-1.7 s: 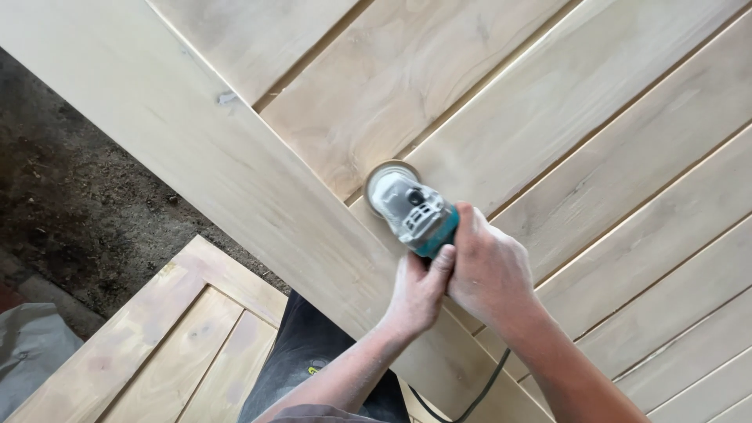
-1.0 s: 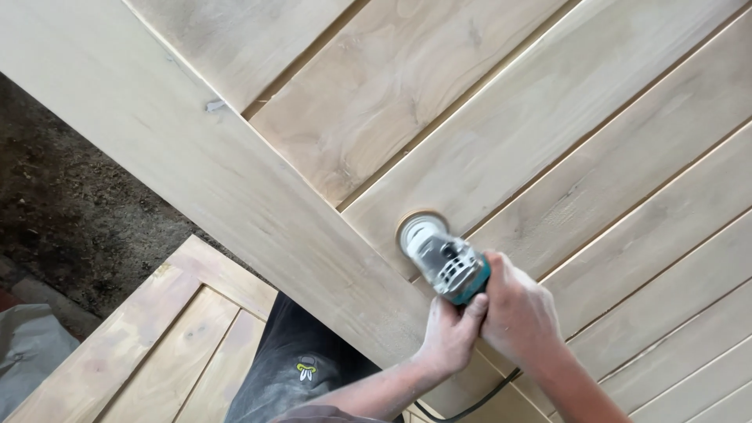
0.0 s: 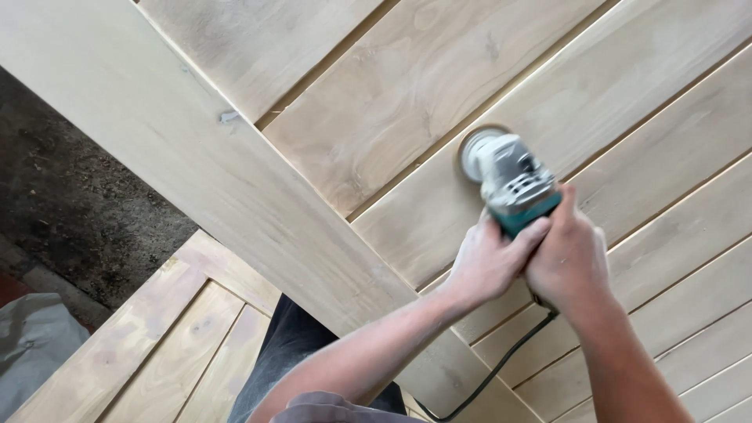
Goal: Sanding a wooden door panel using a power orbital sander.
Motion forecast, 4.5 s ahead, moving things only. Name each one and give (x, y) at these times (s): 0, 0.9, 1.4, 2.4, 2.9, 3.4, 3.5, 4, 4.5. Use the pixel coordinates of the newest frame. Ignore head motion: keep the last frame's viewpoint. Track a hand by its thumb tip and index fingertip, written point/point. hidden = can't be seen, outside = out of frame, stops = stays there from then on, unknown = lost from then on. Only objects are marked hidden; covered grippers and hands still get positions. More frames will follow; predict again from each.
teal and silver corded disc sander: (518, 192) (602, 132) (717, 25) (459, 198) (373, 240) (409, 304) (413, 304) (450, 356) (405, 311)
left hand: (542, 221)/(510, 212) (644, 153)/(600, 146) outside/(686, 70) (490, 225)/(477, 213) (402, 266)/(408, 260) (439, 339)/(446, 321) (440, 342)/(441, 319) (475, 396)/(473, 368) (431, 349)/(432, 324)
right hand: (522, 227)/(554, 188) (616, 160)/(639, 121) (712, 60)/outside (476, 237)/(497, 192) (397, 289)/(404, 240) (430, 346)/(441, 297) (438, 349)/(448, 299) (470, 393)/(480, 345) (428, 353)/(441, 306)

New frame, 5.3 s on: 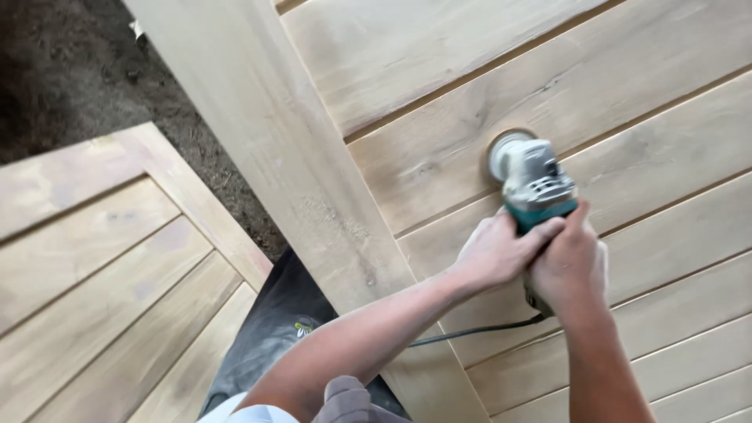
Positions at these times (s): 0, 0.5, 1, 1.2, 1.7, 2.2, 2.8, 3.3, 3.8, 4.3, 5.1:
teal and silver corded disc sander: (538, 192) (426, 230) (523, 162) (447, 209) (436, 189) (503, 144) (595, 96) (688, 72) (723, 32) (734, 59) (749, 63)
left hand: (557, 221)/(534, 219) (457, 256)/(451, 266) (539, 194)/(512, 199) (471, 240)/(467, 240) (464, 216)/(451, 219) (534, 164)/(514, 174) (630, 105)/(592, 125) (727, 84)/(661, 110) outside/(672, 83) outside/(687, 105) outside/(704, 119)
right hand: (528, 230)/(561, 206) (449, 263)/(465, 221) (506, 202)/(551, 182) (452, 251)/(482, 205) (446, 229)/(474, 187) (506, 183)/(538, 141) (587, 133)/(624, 105) (674, 104)/(716, 85) (702, 72)/(745, 55) (704, 99)/(747, 89) (728, 100)/outside

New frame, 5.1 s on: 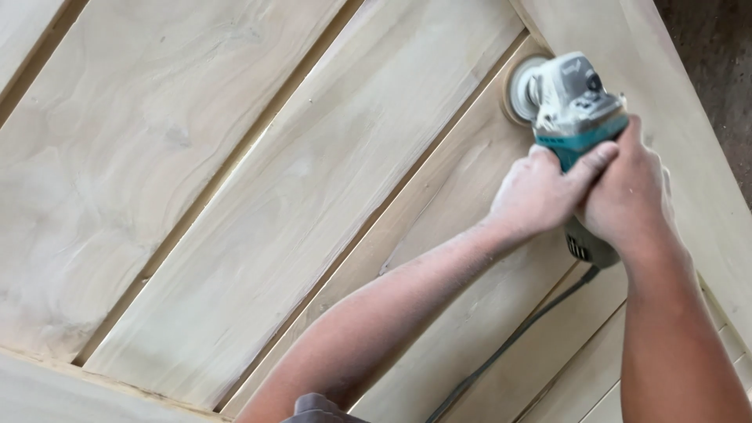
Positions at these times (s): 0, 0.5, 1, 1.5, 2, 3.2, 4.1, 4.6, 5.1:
teal and silver corded disc sander: (577, 115) (589, 157) (533, 228) (414, 302) (305, 409) (394, 320) (424, 254) outside (463, 269)
left hand: (610, 147)/(562, 175) (626, 195)/(564, 207) (565, 269)/(533, 257) (436, 351)/(431, 319) outside/(343, 415) (409, 370)/(408, 324) (444, 312)/(439, 275) outside/(314, 422) (483, 326)/(471, 293)
right hand: (574, 158)/(606, 127) (581, 203)/(618, 176) (528, 265)/(564, 235) (429, 338)/(449, 302) outside/(333, 402) (408, 344)/(423, 319) (432, 282)/(461, 247) outside (469, 297)/(500, 266)

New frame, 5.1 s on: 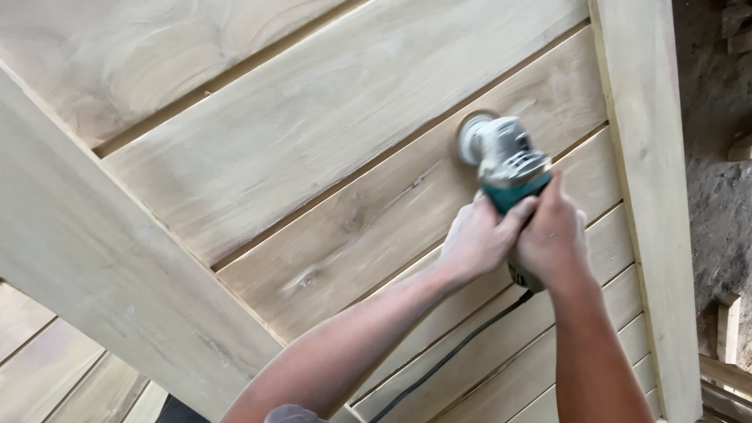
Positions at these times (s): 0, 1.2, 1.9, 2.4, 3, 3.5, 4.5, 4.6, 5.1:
teal and silver corded disc sander: (512, 169) (307, 287) (361, 254) (355, 215) (268, 276) (331, 289) (391, 250) (411, 229) (491, 158)
left hand: (530, 199)/(509, 198) (330, 315)/(339, 301) (377, 282)/(383, 273) (364, 254)/(360, 251) (283, 310)/(301, 296) (350, 320)/(360, 317) (410, 277)/(408, 278) (434, 259)/(428, 259) (518, 180)/(491, 183)
right hand: (507, 199)/(538, 177) (332, 317)/(340, 271) (378, 286)/(393, 241) (366, 255)/(392, 221) (289, 319)/(304, 267) (349, 323)/(362, 276) (406, 281)/(420, 238) (426, 265)/(443, 224) (496, 189)/(521, 157)

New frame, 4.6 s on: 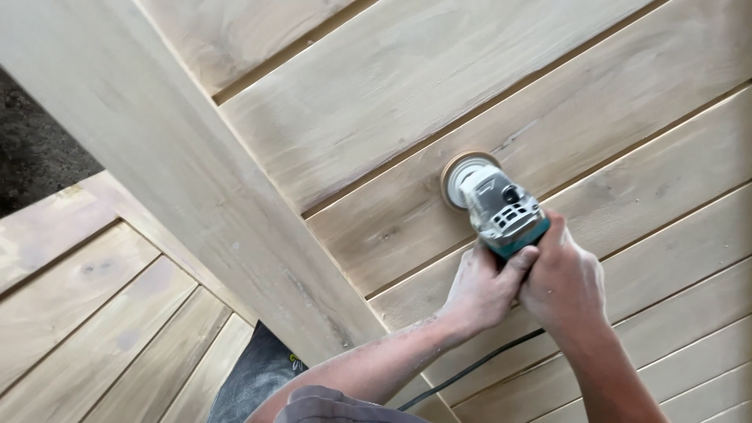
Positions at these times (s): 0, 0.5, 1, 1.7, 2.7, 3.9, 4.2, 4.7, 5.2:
teal and silver corded disc sander: (505, 217) (599, 153) (726, 97) (565, 179) (492, 202) (452, 194) (491, 147) (340, 212) (448, 141)
left hand: (534, 248)/(517, 250) (632, 177)/(592, 179) outside/(676, 144) (594, 204)/(564, 203) (513, 239)/(488, 235) (478, 222)/(469, 213) (512, 181)/(494, 181) (366, 241)/(380, 241) (455, 172)/(446, 171)
right hand: (516, 255)/(541, 215) (599, 186)/(634, 154) (708, 132)/(751, 116) (566, 215)/(597, 189) (487, 245)/(524, 215) (461, 235)/(488, 184) (489, 195)/(529, 162) (361, 260)/(378, 205) (443, 192)/(480, 159)

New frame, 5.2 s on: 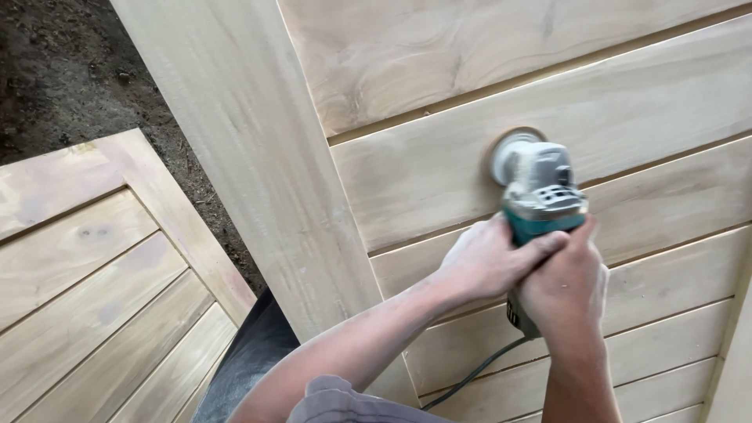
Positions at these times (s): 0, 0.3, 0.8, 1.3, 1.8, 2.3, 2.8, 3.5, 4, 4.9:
teal and silver corded disc sander: (543, 197) (486, 195) (520, 208) (745, 202) (478, 272) (595, 262) (751, 195) (493, 258) (594, 233) outside
left hand: (559, 231)/(529, 222) (506, 233)/(487, 240) (550, 243)/(529, 247) outside/(683, 237) (504, 314)/(494, 298) (626, 296)/(593, 288) outside/(707, 222) (512, 294)/(492, 272) (629, 265)/(594, 251) outside/(710, 223)
right hand: (522, 241)/(565, 220) (485, 240)/(525, 216) (526, 248)/(563, 214) (704, 225)/(746, 225) (507, 301)/(532, 269) (593, 297)/(633, 264) (731, 222)/outside (531, 285)/(552, 254) (597, 264)/(631, 229) (740, 214)/outside

